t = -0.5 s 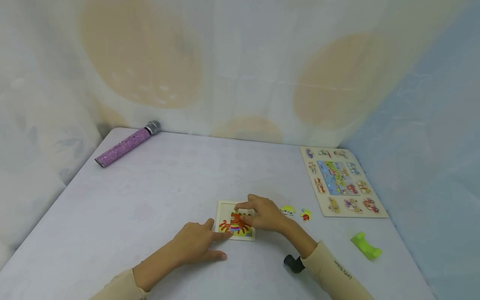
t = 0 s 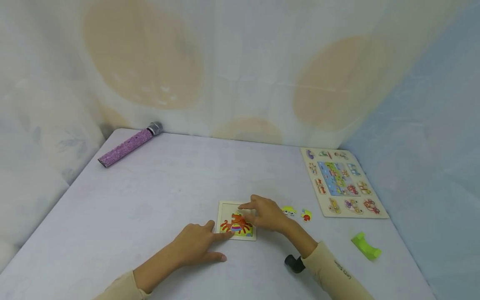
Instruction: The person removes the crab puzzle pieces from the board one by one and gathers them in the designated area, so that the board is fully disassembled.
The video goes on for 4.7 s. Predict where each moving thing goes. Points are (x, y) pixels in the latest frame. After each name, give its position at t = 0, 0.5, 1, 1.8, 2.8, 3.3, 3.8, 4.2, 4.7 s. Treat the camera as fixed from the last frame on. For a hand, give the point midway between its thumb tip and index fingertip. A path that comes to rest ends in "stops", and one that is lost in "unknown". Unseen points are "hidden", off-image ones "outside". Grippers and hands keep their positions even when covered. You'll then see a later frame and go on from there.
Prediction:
left hand: (231, 247) (237, 225) (238, 223) (238, 222) (240, 225) (239, 228) (248, 243) stops
right hand: (241, 213) (251, 222) (251, 222) (250, 221) (249, 222) (249, 225) (239, 212) stops

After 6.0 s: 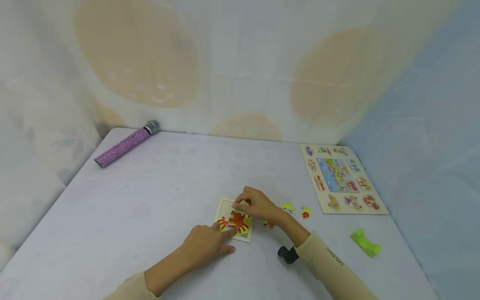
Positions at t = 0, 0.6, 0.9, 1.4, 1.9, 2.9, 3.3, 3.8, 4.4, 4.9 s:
left hand: (237, 240) (244, 237) (244, 237) (244, 237) (244, 237) (244, 237) (240, 237) (233, 216) (237, 211) (233, 211)
right hand: (234, 207) (235, 208) (237, 208) (237, 208) (236, 217) (236, 212) (246, 217) (249, 226) (246, 220) (248, 219)

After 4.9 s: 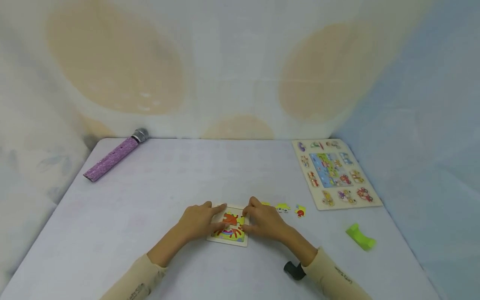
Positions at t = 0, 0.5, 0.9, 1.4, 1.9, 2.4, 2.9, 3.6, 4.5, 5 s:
orange crab body puzzle piece: (229, 219) (230, 219) (230, 220) (229, 220) (229, 220) (228, 219) (228, 219) (240, 215) (283, 224) hidden
left hand: (228, 216) (231, 219) (232, 219) (232, 220) (232, 220) (221, 220) (219, 224) stops
right hand: (243, 223) (243, 223) (244, 223) (243, 221) (248, 221) (229, 219) (229, 218) (242, 215) (282, 222) (250, 219)

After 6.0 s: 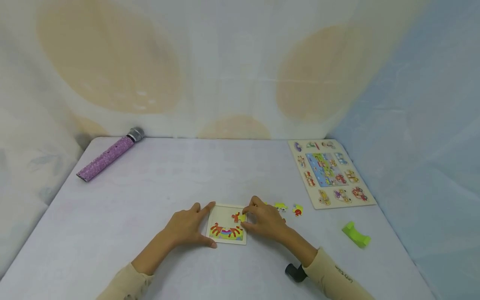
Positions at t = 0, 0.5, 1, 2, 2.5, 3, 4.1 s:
yellow and orange crab side puzzle piece: (239, 217) (242, 219) (268, 222) (298, 224) stops
left hand: (216, 224) (216, 224) (216, 224) (216, 223) (219, 230) (229, 254) (224, 251)
right hand: (242, 220) (246, 220) (271, 223) (301, 226) (257, 221) (220, 222) (221, 222)

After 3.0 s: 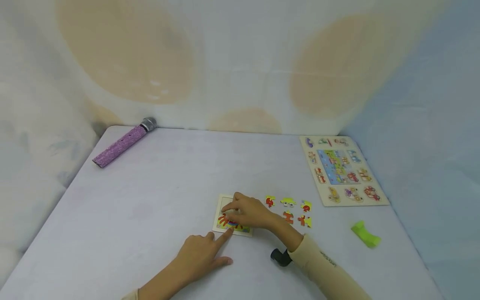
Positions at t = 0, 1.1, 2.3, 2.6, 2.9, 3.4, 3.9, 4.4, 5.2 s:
yellow puzzle piece with red crab legs: (223, 221) (223, 220) (250, 221) (266, 226) (268, 232) hidden hidden hidden hidden
left hand: (234, 246) (230, 242) (220, 212) (220, 212) (220, 212) (223, 218) (234, 240) stops
right hand: (227, 215) (228, 214) (253, 223) (268, 229) (270, 232) (250, 227) (246, 227) stops

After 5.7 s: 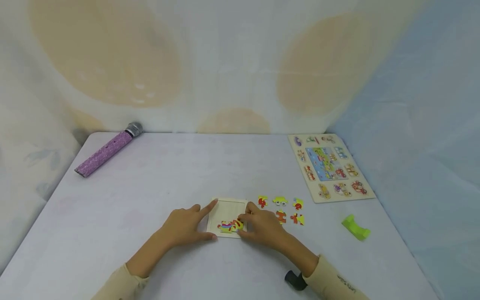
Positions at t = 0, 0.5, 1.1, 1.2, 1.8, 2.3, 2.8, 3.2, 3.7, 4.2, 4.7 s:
yellow puzzle piece with red crab legs: (239, 226) (242, 223) (283, 233) stops
rainbow-striped crab belly puzzle piece: (226, 227) (226, 227) (226, 227) (226, 227) (226, 227) (226, 226) (226, 224) (227, 225) (234, 223) (287, 230) (300, 237)
right hand: (238, 226) (244, 224) (283, 233) (283, 234) (235, 225) (229, 226) (230, 225) (231, 226) (240, 225) (290, 231) (305, 239)

